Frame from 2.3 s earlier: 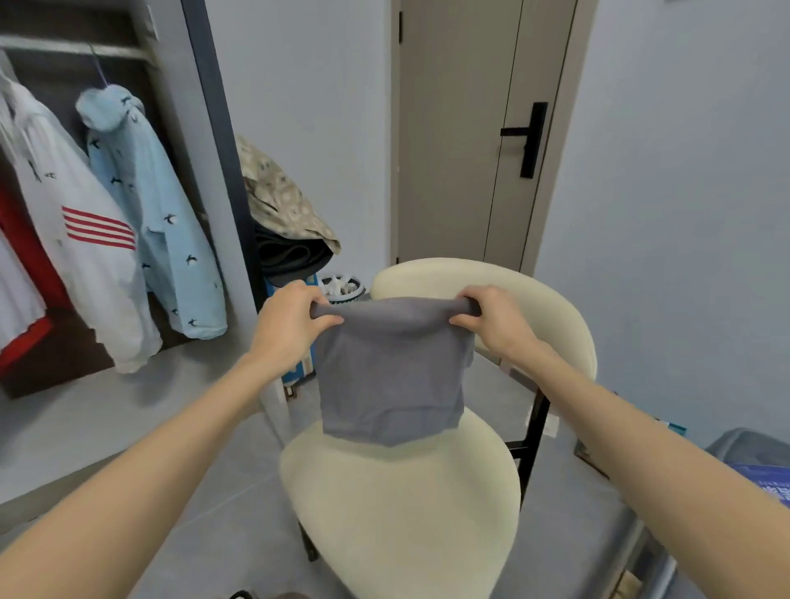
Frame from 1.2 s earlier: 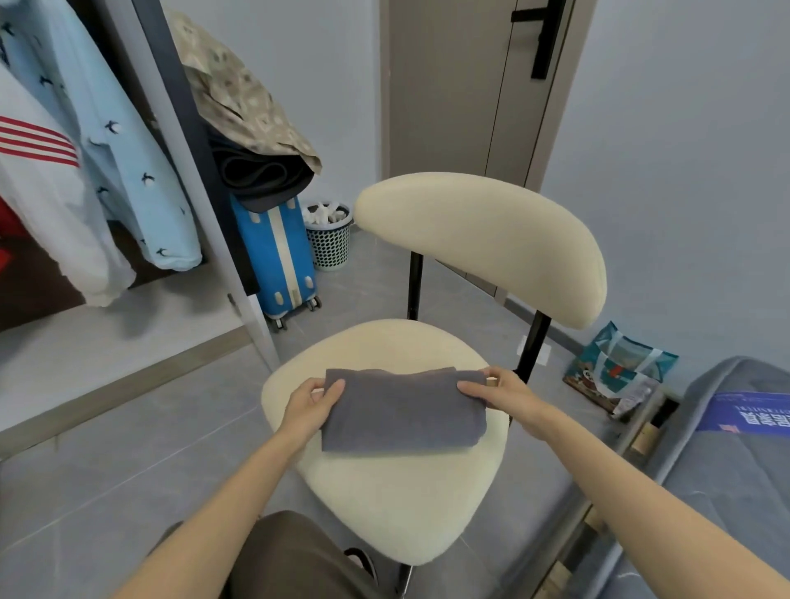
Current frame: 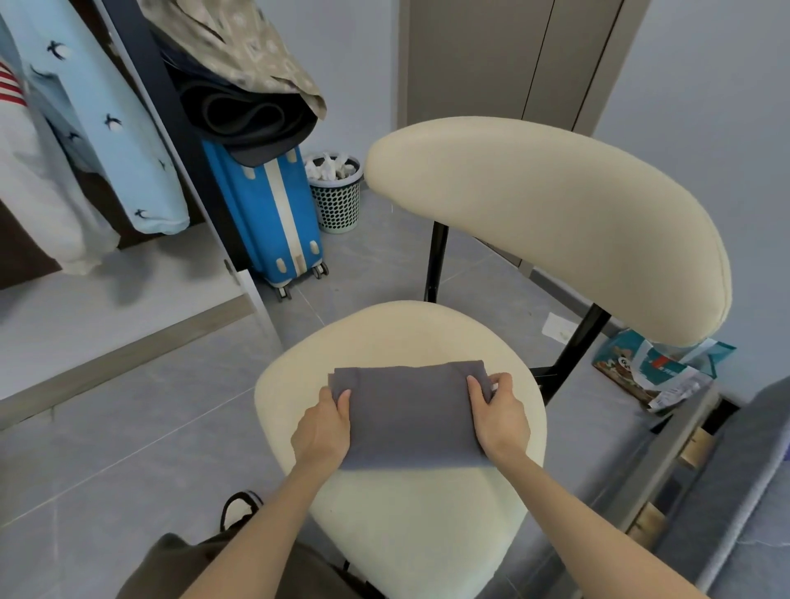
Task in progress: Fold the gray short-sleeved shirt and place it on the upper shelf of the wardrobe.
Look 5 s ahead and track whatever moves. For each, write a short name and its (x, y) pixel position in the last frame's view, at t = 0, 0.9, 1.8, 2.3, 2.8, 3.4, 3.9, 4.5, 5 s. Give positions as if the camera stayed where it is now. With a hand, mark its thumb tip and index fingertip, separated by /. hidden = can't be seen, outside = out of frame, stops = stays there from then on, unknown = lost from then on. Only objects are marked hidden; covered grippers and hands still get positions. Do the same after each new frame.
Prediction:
gray short-sleeved shirt: (411, 416) (413, 418) (282, 398) (44, 342) outside hidden hidden hidden hidden
left hand: (342, 388)/(331, 402) (369, 403)/(353, 378) (178, 394)/(167, 390) outside unknown
right hand: (474, 378)/(484, 387) (461, 400)/(466, 374) (325, 351)/(349, 320) (79, 265)/(120, 236) unknown

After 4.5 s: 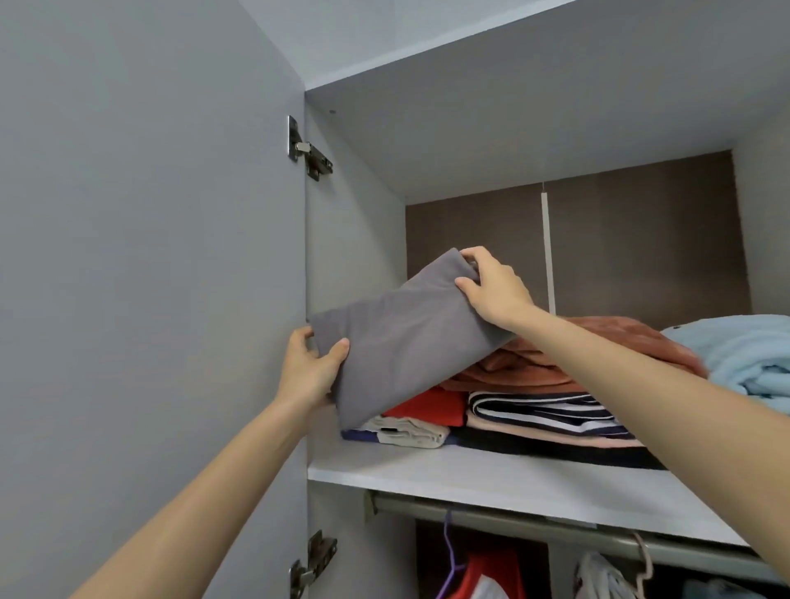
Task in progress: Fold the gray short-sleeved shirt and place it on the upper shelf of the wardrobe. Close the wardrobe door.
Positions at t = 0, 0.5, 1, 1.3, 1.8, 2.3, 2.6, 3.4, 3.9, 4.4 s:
gray short-sleeved shirt: (405, 340) (398, 340) (401, 372) (403, 379) (399, 384) (399, 372) (399, 372) (399, 372) (399, 372) hidden
plain white wardrobe door: (148, 309) (148, 309) (148, 309) (148, 309) (148, 309) (148, 309) (148, 309) (148, 309) outside outside
left hand: (346, 335)/(325, 326) (378, 358)/(351, 353) (389, 380)/(364, 380) (388, 373)/(379, 360) (376, 374)/(368, 357) (378, 372)/(373, 339) (372, 431)/(366, 376) unknown
right hand: (459, 275)/(460, 253) (416, 282)/(407, 269) (409, 327)/(397, 313) (392, 354)/(387, 344) (390, 351)/(389, 339) (447, 364)/(432, 352) (486, 426)/(467, 411) outside outside outside/(176, 512)

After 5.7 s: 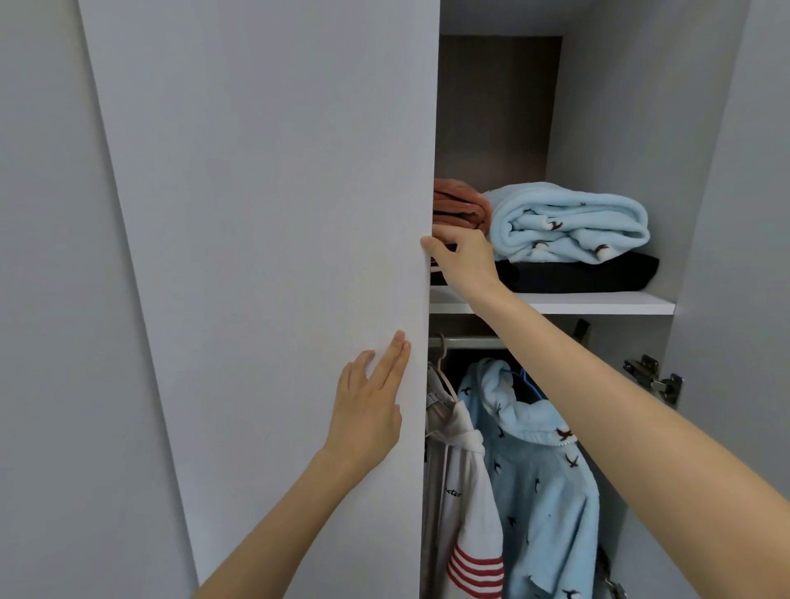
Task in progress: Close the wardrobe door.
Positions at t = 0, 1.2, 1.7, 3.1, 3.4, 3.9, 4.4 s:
plain white wardrobe door: (290, 309) (313, 354) stops
white wardrobe door with black handle: (734, 333) (734, 333) (734, 333) (600, 342) (570, 327) (564, 323) (564, 319)
left hand: (395, 397)/(400, 337) (674, 570)/(642, 422) outside (522, 506)/(483, 464) (461, 438)/(409, 362) (439, 400)/(391, 333) (436, 401)/(394, 332)
right hand: (426, 237)/(414, 239) outside outside (505, 420)/(515, 418) (442, 368)/(453, 368) (425, 341)/(436, 345) (425, 337)/(433, 340)

